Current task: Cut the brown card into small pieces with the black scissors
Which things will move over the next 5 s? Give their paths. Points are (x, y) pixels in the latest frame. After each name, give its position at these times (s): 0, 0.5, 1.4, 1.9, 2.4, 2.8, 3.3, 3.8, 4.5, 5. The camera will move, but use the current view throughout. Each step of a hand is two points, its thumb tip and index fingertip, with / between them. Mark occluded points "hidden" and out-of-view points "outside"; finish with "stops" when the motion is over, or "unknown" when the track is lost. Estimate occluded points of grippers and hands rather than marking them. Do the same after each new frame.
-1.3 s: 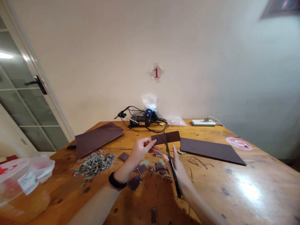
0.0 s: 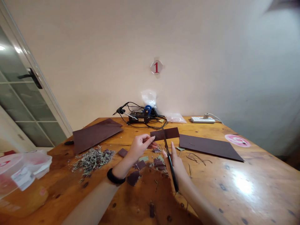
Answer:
black scissors: (170, 159) (169, 159) (170, 158) (170, 158) (170, 159) (170, 158) (169, 157) (170, 157) (165, 160) (161, 167)
brown card strip: (165, 134) (164, 134) (165, 134) (165, 134) (165, 135) (165, 134) (164, 135) (164, 134) (154, 140) (145, 151)
left hand: (157, 137)/(153, 143) (157, 137)/(154, 143) (158, 137)/(155, 144) (157, 137)/(154, 143) (157, 137)/(154, 144) (156, 137)/(153, 143) (157, 137)/(154, 143) (156, 137)/(153, 143) (149, 131)/(151, 134) (141, 157)/(152, 143)
right hand: (163, 151)/(172, 142) (163, 150)/(173, 142) (165, 151)/(171, 143) (164, 151)/(169, 143) (165, 152)/(172, 141) (165, 151)/(171, 141) (165, 151)/(165, 148) (165, 151)/(164, 151) (159, 157)/(159, 152) (156, 166)/(155, 160)

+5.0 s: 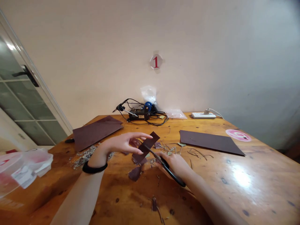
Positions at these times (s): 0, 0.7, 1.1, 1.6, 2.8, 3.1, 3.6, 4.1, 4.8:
black scissors: (163, 162) (165, 162) (165, 162) (165, 163) (165, 166) (166, 163) (174, 149) (176, 144) (175, 146)
brown card strip: (146, 147) (148, 147) (148, 147) (147, 148) (147, 150) (140, 155) (140, 146) (160, 159) (152, 145)
small brown card piece: hidden hidden hidden hidden hidden (151, 138) (147, 130) (164, 148) (172, 155)
left hand: (142, 153)/(153, 139) (148, 152)/(155, 145) (148, 152)/(156, 145) (146, 153)/(154, 145) (146, 155)/(154, 146) (144, 151)/(151, 142) (144, 144)/(150, 134) (160, 163)/(170, 154) (153, 142)/(156, 128)
right hand: (157, 162)/(156, 156) (160, 163)/(158, 160) (160, 164)/(157, 157) (158, 167)/(156, 151) (157, 171)/(157, 151) (158, 169)/(158, 149) (166, 149)/(167, 138) (169, 145)/(172, 136) (175, 151)/(176, 142)

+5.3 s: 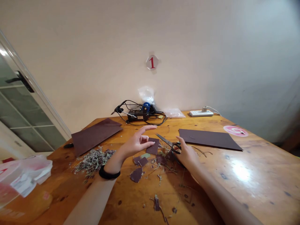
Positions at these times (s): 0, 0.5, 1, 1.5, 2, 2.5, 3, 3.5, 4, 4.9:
black scissors: (172, 145) (174, 147) (179, 140) (183, 138) (179, 145) (176, 150) (169, 160) (170, 159) stops
brown card strip: (152, 146) (159, 156) (165, 148) (166, 141) (148, 123) (143, 119) (153, 127) (158, 131) stops
left hand: (154, 143)/(156, 128) (161, 155)/(166, 137) (164, 149)/(166, 149) (163, 143)/(159, 143) (146, 128)/(141, 128) (141, 124)/(136, 125) (150, 132)/(145, 131) (156, 136)/(150, 135) stops
right hand: (174, 150)/(176, 137) (165, 147)/(167, 137) (170, 142)/(176, 132) (175, 139)/(181, 132) (170, 144)/(172, 134) (164, 151)/(172, 135) (158, 163)/(165, 140) (158, 160)/(166, 141) (159, 158)/(165, 139) (160, 156)/(166, 141)

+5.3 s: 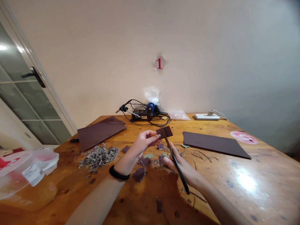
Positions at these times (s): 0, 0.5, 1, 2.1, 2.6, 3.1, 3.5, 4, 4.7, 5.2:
right hand: (164, 157)/(169, 141) (164, 157)/(170, 141) (164, 156)/(170, 142) (163, 154)/(169, 144) (162, 154)/(167, 146) (162, 153)/(165, 147) (162, 155)/(164, 149) (162, 155)/(163, 150) (164, 153)/(162, 151) (165, 153)/(173, 143)

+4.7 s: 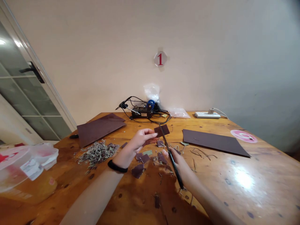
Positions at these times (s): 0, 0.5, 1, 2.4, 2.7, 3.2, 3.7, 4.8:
black scissors: (171, 157) (173, 158) (174, 159) (173, 160) (172, 160) stops
brown card strip: (162, 131) (164, 132) (164, 132) (155, 142) (154, 143) (152, 146) stops
left hand: (159, 135)/(154, 134) (162, 136)/(156, 135) (160, 136)/(156, 134) (152, 146)/(156, 137) (151, 148)/(155, 139) (151, 151)/(155, 142) (151, 149)/(158, 143) (151, 150)/(157, 145)
right hand: (162, 150)/(161, 148) (164, 150)/(172, 140) (165, 149)/(170, 142) (164, 160)/(169, 167) (164, 162)/(171, 168) (164, 165)/(167, 167) (164, 164)/(168, 167) (163, 167)/(162, 159)

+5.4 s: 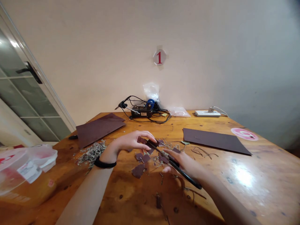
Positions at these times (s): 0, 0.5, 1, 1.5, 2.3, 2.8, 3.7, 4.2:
right hand: (163, 168)/(162, 157) (162, 168)/(162, 147) (162, 169)/(164, 143) unknown

